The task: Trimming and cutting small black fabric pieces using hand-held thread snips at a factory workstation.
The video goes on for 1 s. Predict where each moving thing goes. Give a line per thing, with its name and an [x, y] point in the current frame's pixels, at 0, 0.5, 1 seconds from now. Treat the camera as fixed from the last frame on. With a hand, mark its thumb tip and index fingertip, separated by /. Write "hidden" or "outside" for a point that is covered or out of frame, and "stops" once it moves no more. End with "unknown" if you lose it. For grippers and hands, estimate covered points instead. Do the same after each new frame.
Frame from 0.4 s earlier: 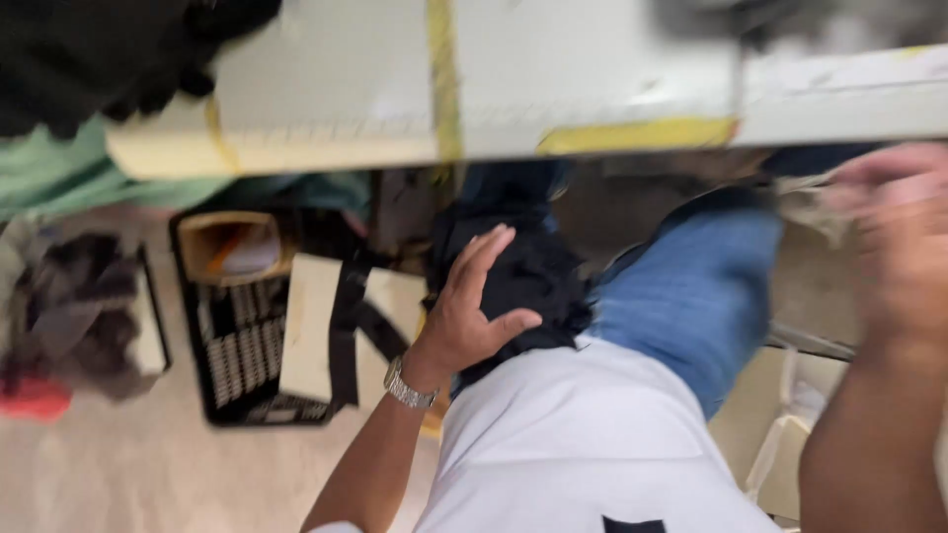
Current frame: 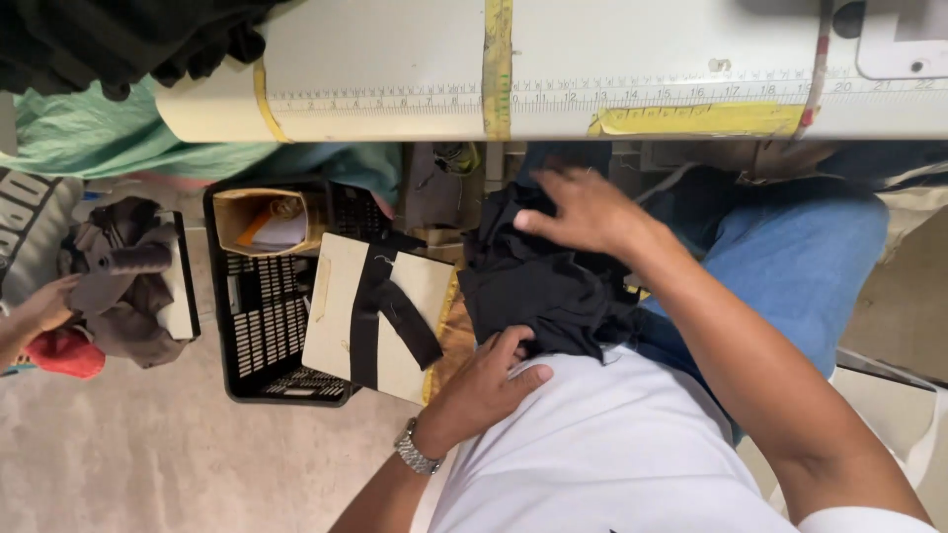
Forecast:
stack of black fabric pieces: [545, 281] [646, 271] outside
left hand: [549, 370]/[534, 337] [659, 322]/[646, 294] unknown
right hand: [517, 219]/[533, 171] [654, 276]/[647, 245] outside

